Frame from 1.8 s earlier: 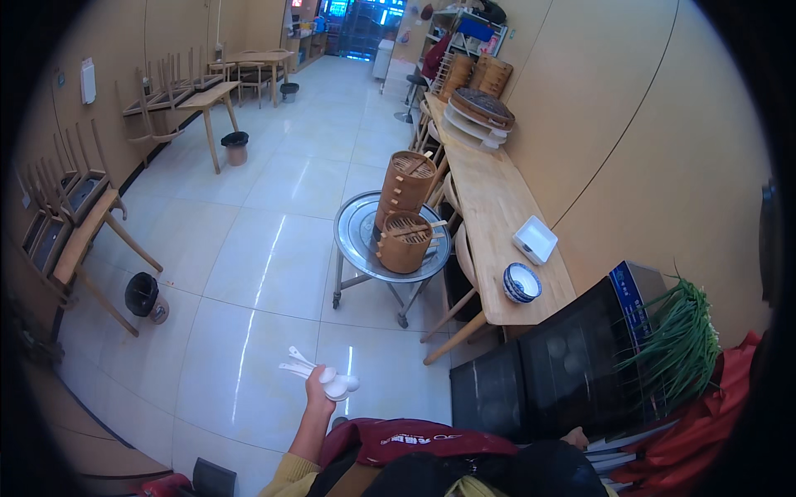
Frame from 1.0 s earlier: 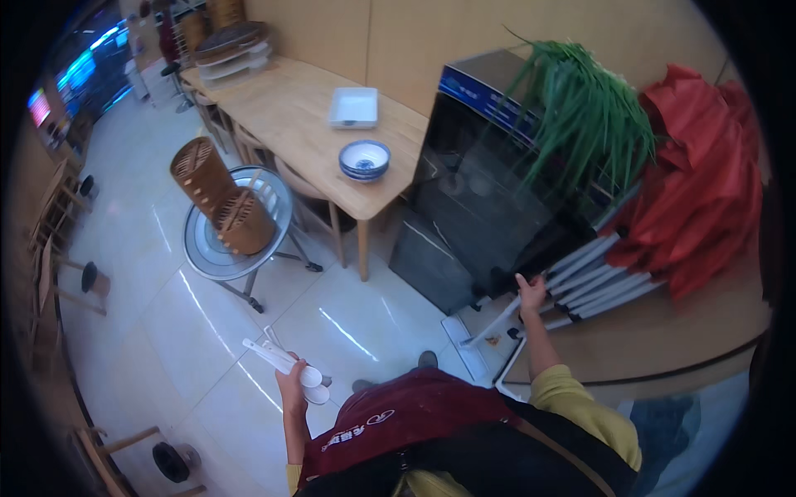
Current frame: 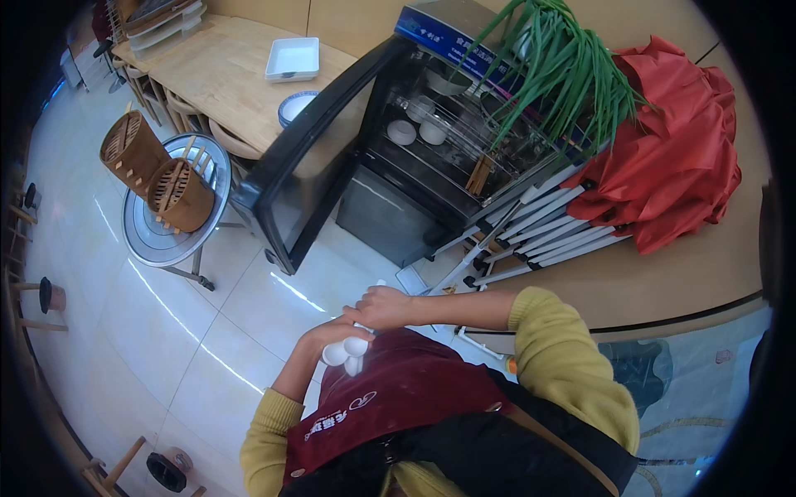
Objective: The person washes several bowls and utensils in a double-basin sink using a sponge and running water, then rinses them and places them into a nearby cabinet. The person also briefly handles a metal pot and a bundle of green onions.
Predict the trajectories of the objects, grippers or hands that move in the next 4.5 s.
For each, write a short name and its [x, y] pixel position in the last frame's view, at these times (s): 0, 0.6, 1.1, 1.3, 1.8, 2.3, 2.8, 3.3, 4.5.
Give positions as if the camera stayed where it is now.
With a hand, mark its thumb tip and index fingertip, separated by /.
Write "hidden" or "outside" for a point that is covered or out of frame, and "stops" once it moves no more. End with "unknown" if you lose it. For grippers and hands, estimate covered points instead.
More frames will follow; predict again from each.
large black glass cabinet door: [317, 155] [317, 155] [304, 149] [310, 148] [358, 163] [428, 196] [452, 170] [433, 166] [433, 166]
small black glass cabinet door: [386, 217] [386, 217] [386, 217] [386, 217] hidden hidden hidden [394, 221] [297, 224]
stack of blue-and-white bowls: [296, 108] [296, 108] [296, 108] [296, 108] [296, 108] [305, 115] [298, 165] [320, 292] [399, 226]
left hand: [371, 337]/[373, 331] [241, 272]/[227, 270] [212, 259]/[217, 255] [234, 244]/[244, 239] [303, 258]/[314, 244] [301, 132]/[297, 138] [284, 206]/[281, 203] [308, 340]/[303, 328] [378, 223]/[387, 219]
right hand: [365, 318]/[357, 310] [509, 157]/[516, 148] [515, 134]/[520, 131] [516, 135]/[521, 133] [504, 180]/[514, 179] [400, 299]/[406, 298] [455, 261]/[466, 255] [450, 253]/[460, 250] [417, 250]/[415, 240]

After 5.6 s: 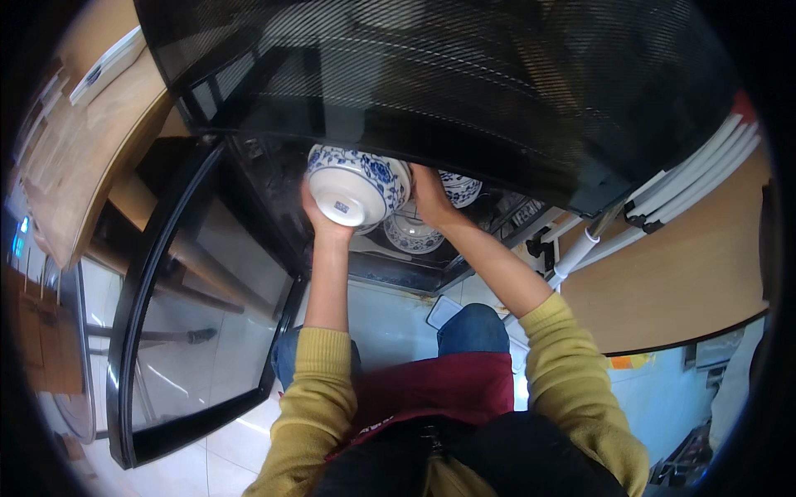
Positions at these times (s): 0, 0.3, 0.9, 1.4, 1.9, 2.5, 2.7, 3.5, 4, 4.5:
stack of blue-and-white bowls: [356, 186] [359, 163] [362, 163] hidden hidden hidden hidden hidden hidden hidden
long steel ladle: hidden hidden hidden hidden hidden hidden hidden [750, 263] [730, 247] [730, 220]
blue-rimmed bowl with plain white outside: hidden hidden hidden hidden hidden hidden hidden [751, 265] [699, 273] [706, 265]
left hand: [307, 172]/[332, 158] [320, 142]/[343, 144] [349, 136]/[344, 132] [354, 147]/[346, 140] [491, 378]/[489, 359] [703, 368]/[699, 353] unknown
right hand: [402, 154]/[384, 152] [389, 140]/[393, 138] [389, 118]/[390, 118] [379, 208]/[377, 192] outside unknown

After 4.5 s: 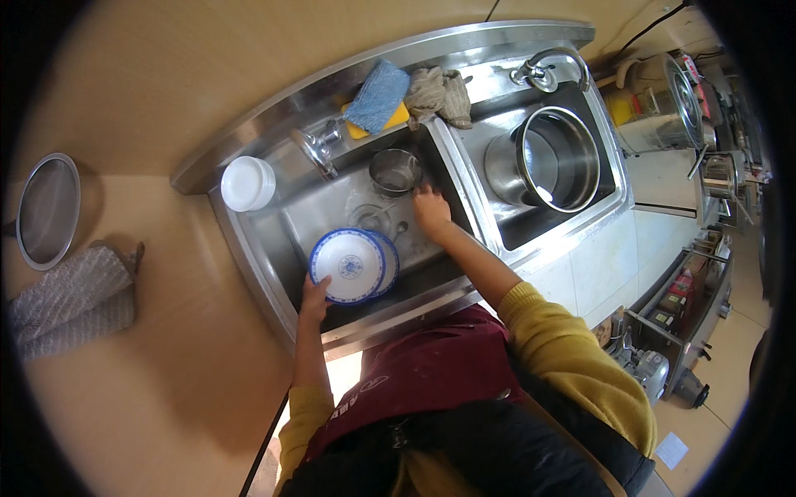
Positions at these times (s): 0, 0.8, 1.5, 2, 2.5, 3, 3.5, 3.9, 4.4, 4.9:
long steel ladle: [396, 173] [282, 212] stops
blue-rimmed bowl with plain white outside: [347, 266] [328, 230] [305, 251] [321, 243] [273, 273] [281, 324] [282, 325] [281, 325] [274, 323] [274, 323]
blue-and-white floral bowl: [386, 263] [386, 263] [386, 263] [386, 263] [354, 258] [356, 255] [386, 193] [387, 184] [392, 187] [361, 234]
left hand: [330, 276]/[321, 265] [288, 236]/[309, 231] [269, 258]/[287, 248] [296, 243]/[315, 241] [285, 305]/[278, 294] [319, 344]/[314, 329] [329, 343]/[308, 329] [327, 348]/[300, 335] [358, 299]/[334, 275] [313, 218]/[342, 207]
right hand: [417, 202]/[418, 196] [333, 270]/[324, 247] [395, 208]/[395, 215] [311, 230]/[310, 204] [382, 250]/[383, 233] [383, 235]/[376, 224] [414, 187]/[408, 171] [412, 181]/[404, 161] [409, 200]/[409, 192] [384, 229]/[376, 242]

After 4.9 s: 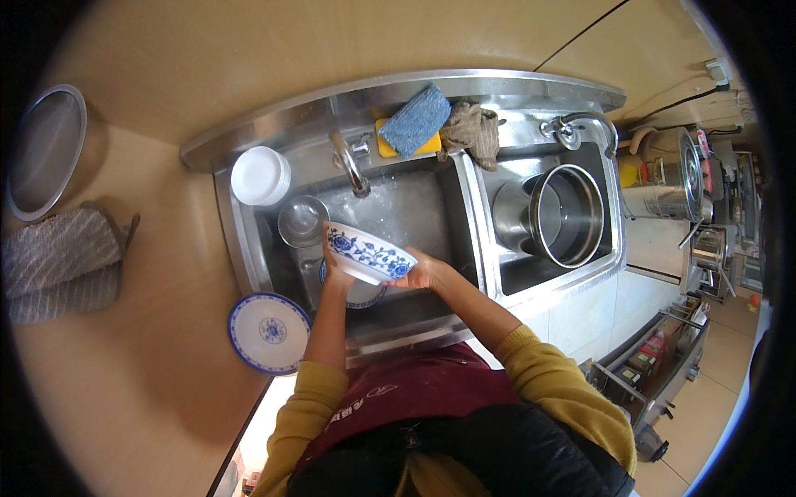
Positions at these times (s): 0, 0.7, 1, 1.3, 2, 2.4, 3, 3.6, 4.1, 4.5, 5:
blue-rimmed bowl with plain white outside: [270, 333] [270, 333] [270, 333] [270, 333] [270, 333] [270, 333] [270, 333] [270, 333] [270, 333] [270, 333] [260, 315]
blue-and-white floral bowl: [368, 253] [369, 219] [367, 229] [369, 229] [354, 228] [345, 229] [335, 233] [291, 228] [298, 245] [264, 314] [267, 347]
blue-and-white floral bowl: [357, 290] [357, 290] [357, 290] [357, 290] [357, 290] [357, 290] [354, 281] [371, 259] [382, 216] stops
left hand: [321, 226]/[352, 221] [315, 221]/[338, 223] [315, 225]/[331, 220] [338, 238]/[362, 226] [329, 219]/[325, 211] [323, 224]/[310, 216] [327, 223]/[305, 211] [258, 237]/[252, 224] [253, 260]/[258, 247] [234, 339]/[244, 322] [245, 367]/[243, 360]
right hand: [388, 251]/[377, 262] [343, 222]/[343, 208] [386, 186]/[381, 203] [390, 209]/[392, 215] [348, 266]/[341, 248] [403, 211]/[398, 201] [375, 287]/[362, 274] [395, 251]/[391, 256] [375, 246]/[376, 242] [318, 319]/[313, 299] [372, 230]/[379, 208]

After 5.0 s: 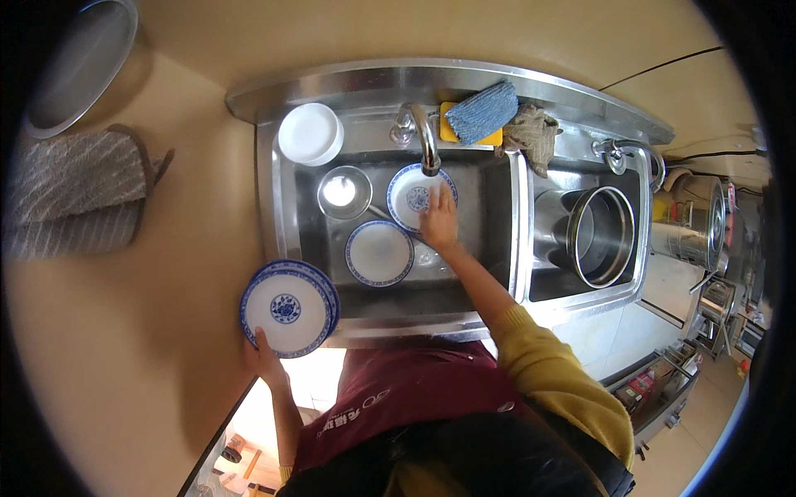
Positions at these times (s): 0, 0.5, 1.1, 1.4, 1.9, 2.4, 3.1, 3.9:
blue-rimmed bowl with plain white outside: [302, 281] [318, 280] hidden hidden hidden hidden hidden hidden
blue-and-white floral bowl: [420, 198] [415, 197] [401, 195] [399, 194] [408, 198] [423, 204] [411, 205] [407, 200]
right hand: [411, 211]/[422, 190] [413, 234]/[410, 222] [436, 190]/[437, 182] [410, 230]/[396, 211] [424, 221]/[415, 198] [436, 201]/[432, 200] [462, 192]/[470, 193] [398, 216]/[399, 196]

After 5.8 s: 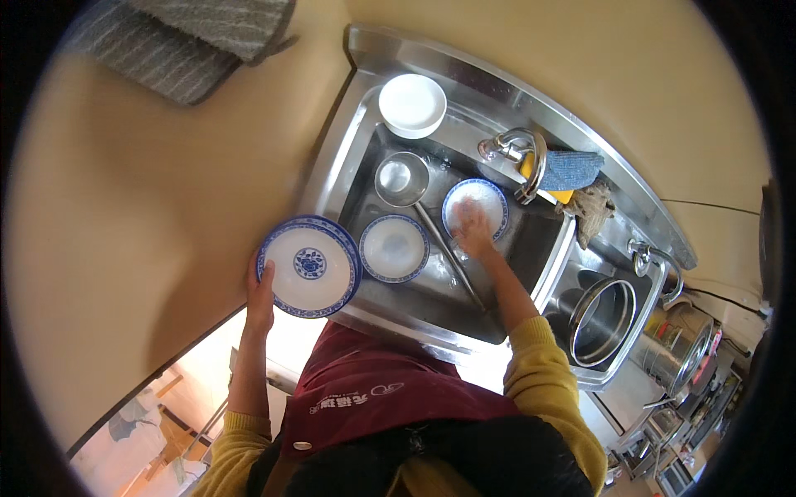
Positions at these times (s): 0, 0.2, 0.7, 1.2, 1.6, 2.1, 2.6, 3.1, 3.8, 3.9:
blue-and-white floral bowl: [307, 267] [310, 266] [321, 257] hidden hidden hidden hidden hidden hidden hidden
blue-and-white floral bowl: [475, 211] [474, 213] [462, 236] [333, 256] [316, 262] [306, 267] stops
blue-and-white floral bowl: [394, 248] [394, 248] [394, 248] [394, 248] [394, 248] [395, 246] [386, 243] [501, 209] [452, 204] [445, 219]
left hand: [269, 261]/[265, 246] [272, 260]/[270, 247] [283, 250]/[282, 236] [278, 241]/[291, 231] [283, 275]/[275, 237] [281, 283]/[264, 244] stops
right hand: [465, 228]/[465, 207] [467, 244]/[462, 227] [479, 265]/[476, 247] [348, 313]/[336, 302] [342, 306]/[328, 290] [398, 253]/[396, 237] [403, 256]/[408, 240] [504, 236]/[517, 215] [456, 234]/[453, 230] [458, 240]/[457, 237]

